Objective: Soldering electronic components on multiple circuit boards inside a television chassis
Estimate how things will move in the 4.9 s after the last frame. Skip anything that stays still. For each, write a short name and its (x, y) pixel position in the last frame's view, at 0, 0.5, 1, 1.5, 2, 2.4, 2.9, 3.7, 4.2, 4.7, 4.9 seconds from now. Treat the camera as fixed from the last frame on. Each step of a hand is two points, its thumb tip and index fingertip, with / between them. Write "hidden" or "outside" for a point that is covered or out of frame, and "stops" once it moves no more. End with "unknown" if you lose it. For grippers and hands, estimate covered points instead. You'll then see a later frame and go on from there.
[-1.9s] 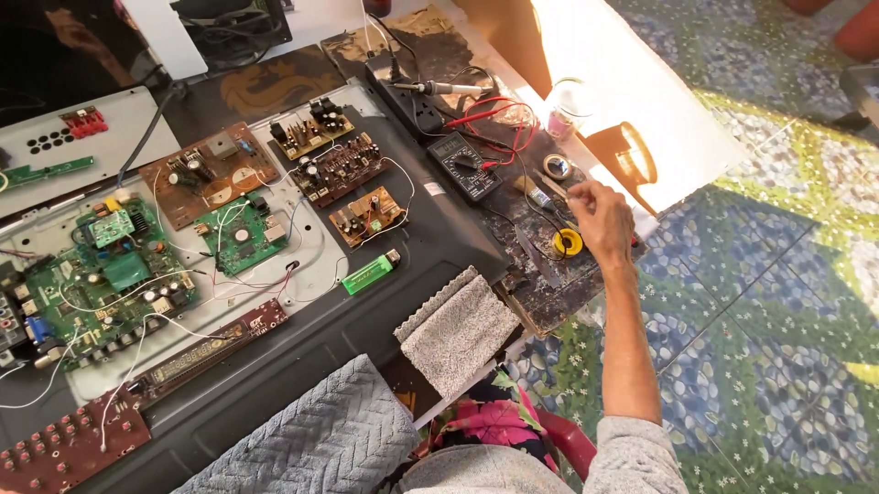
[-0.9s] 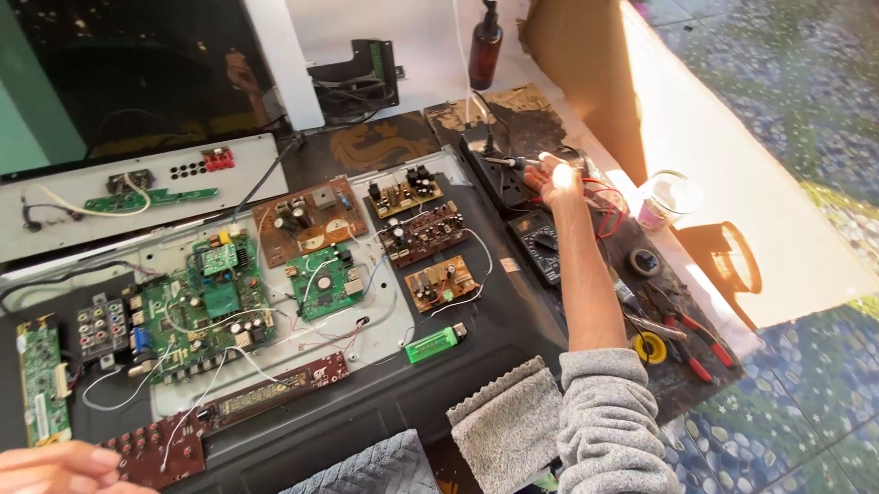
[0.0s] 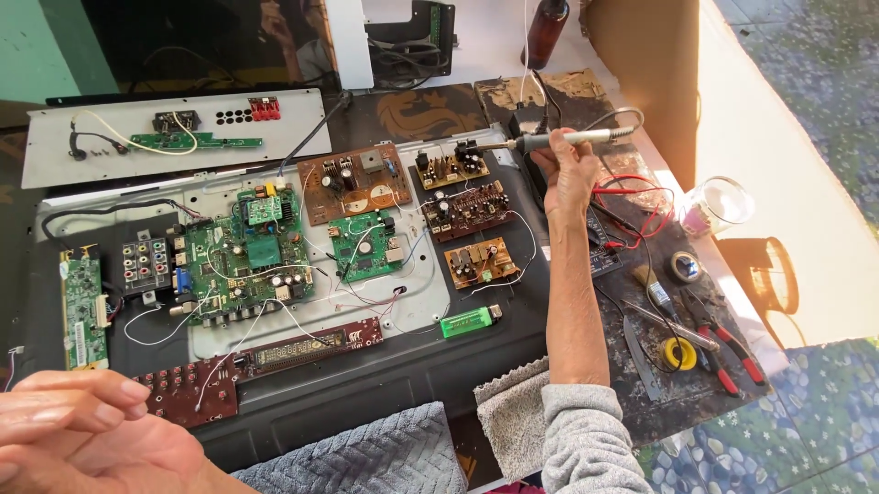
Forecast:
grey and white soldering iron: (548, 140) (547, 146) (555, 146) (555, 157) (537, 156) (524, 156) (535, 160) (538, 169) (519, 169) stops
left hand: (3, 448)/(96, 422) (45, 428)/(125, 399) (215, 390)/(244, 376) (348, 388)/(360, 372) (520, 437)/(494, 423) (519, 448)/(492, 438) (510, 429)/(486, 427) stops
right hand: (554, 134)/(559, 131) (560, 135)/(564, 136) (571, 129)/(573, 131) (574, 147)/(576, 148) (564, 144)/(562, 143) (549, 145)/(552, 145) (563, 149)/(564, 151) (564, 150)/(564, 156) (545, 149)/(546, 155) stops

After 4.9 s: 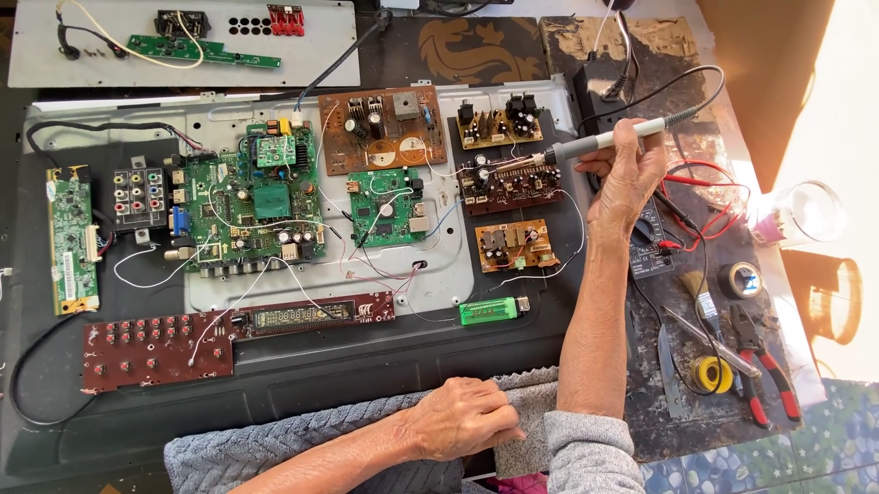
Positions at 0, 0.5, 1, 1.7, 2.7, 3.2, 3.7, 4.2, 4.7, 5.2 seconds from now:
grey and white soldering iron: (591, 144) (591, 144) (589, 144) (607, 150) (604, 149) (607, 150) (599, 149) (575, 150) (613, 139) (627, 129)
left hand: (524, 432)/(498, 423) (524, 433)/(498, 424) (524, 431)/(501, 422) (513, 411)/(517, 406) (507, 405)/(515, 406) stops
right hand: (624, 122)/(622, 127) (625, 122)/(622, 129) (624, 121)/(623, 128) (647, 128)/(641, 133) (643, 126)/(640, 132) (646, 127)/(642, 132) (635, 123)/(633, 130) (606, 122)/(608, 126) (653, 121)/(649, 124) (666, 128)/(665, 131)

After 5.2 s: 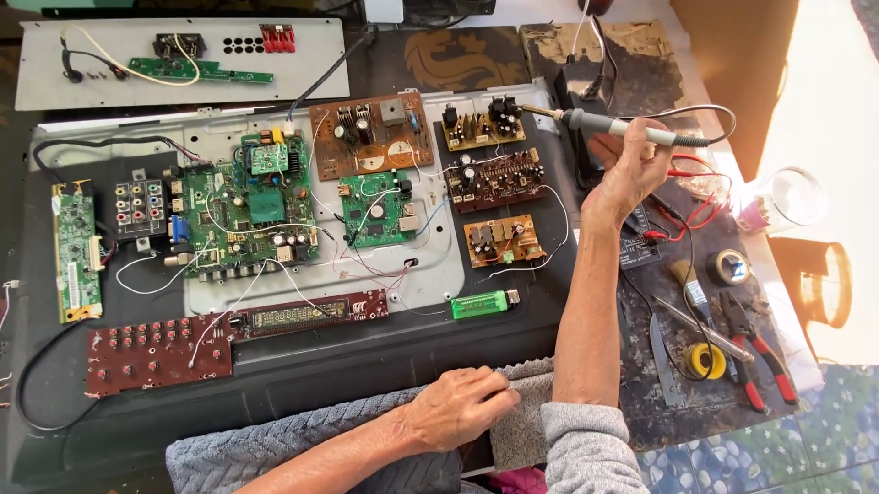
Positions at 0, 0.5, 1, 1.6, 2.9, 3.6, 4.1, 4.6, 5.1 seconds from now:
grey and white soldering iron: (604, 125) (600, 123) (599, 125) (606, 130) (620, 154) (637, 157) (642, 159) (608, 132) (609, 134)
right hand: (641, 122)/(641, 125) (636, 118)/(638, 121) (635, 121)/(637, 124) (644, 125)/(644, 127) (667, 130)/(662, 133) (690, 136)/(684, 138) (695, 139)/(687, 141) (652, 123)/(633, 125) (652, 126)/(634, 126)

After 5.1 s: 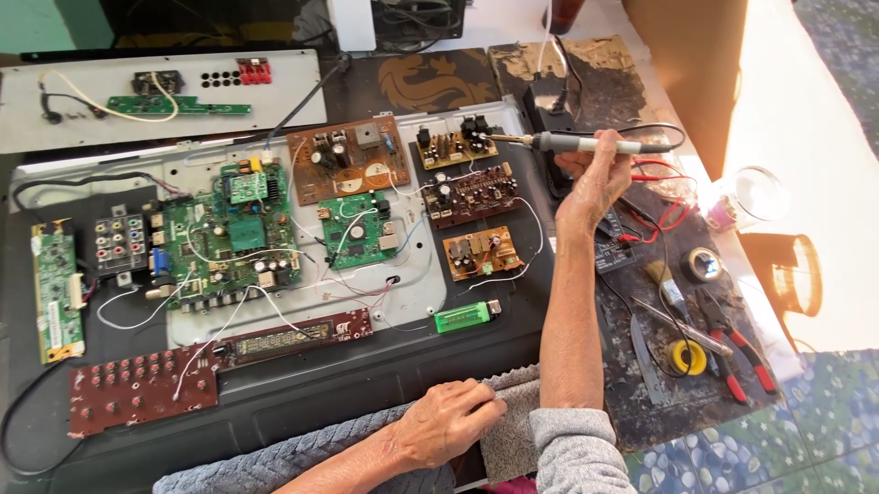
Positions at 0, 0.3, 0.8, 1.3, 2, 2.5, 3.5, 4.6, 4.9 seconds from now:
right hand: (612, 136)/(597, 136) (612, 133)/(596, 135) (613, 132)/(601, 132) (610, 132)/(598, 133) (610, 133)/(595, 132) (604, 130)/(592, 131) (594, 131)/(592, 129) (591, 131)/(587, 131) (608, 138)/(599, 135)

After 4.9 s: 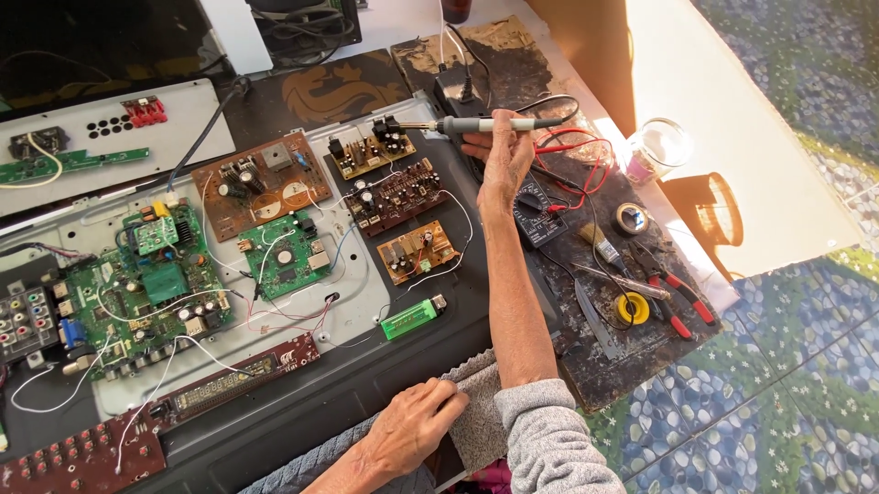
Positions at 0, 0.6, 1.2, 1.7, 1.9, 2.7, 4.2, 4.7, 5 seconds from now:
grey and white soldering iron: (474, 125) (469, 121) (463, 121) (463, 120) stops
right hand: (502, 114)/(496, 112) (498, 108)/(494, 112) (493, 108)/(490, 110) (493, 109)/(488, 110) (491, 108)/(487, 111) stops

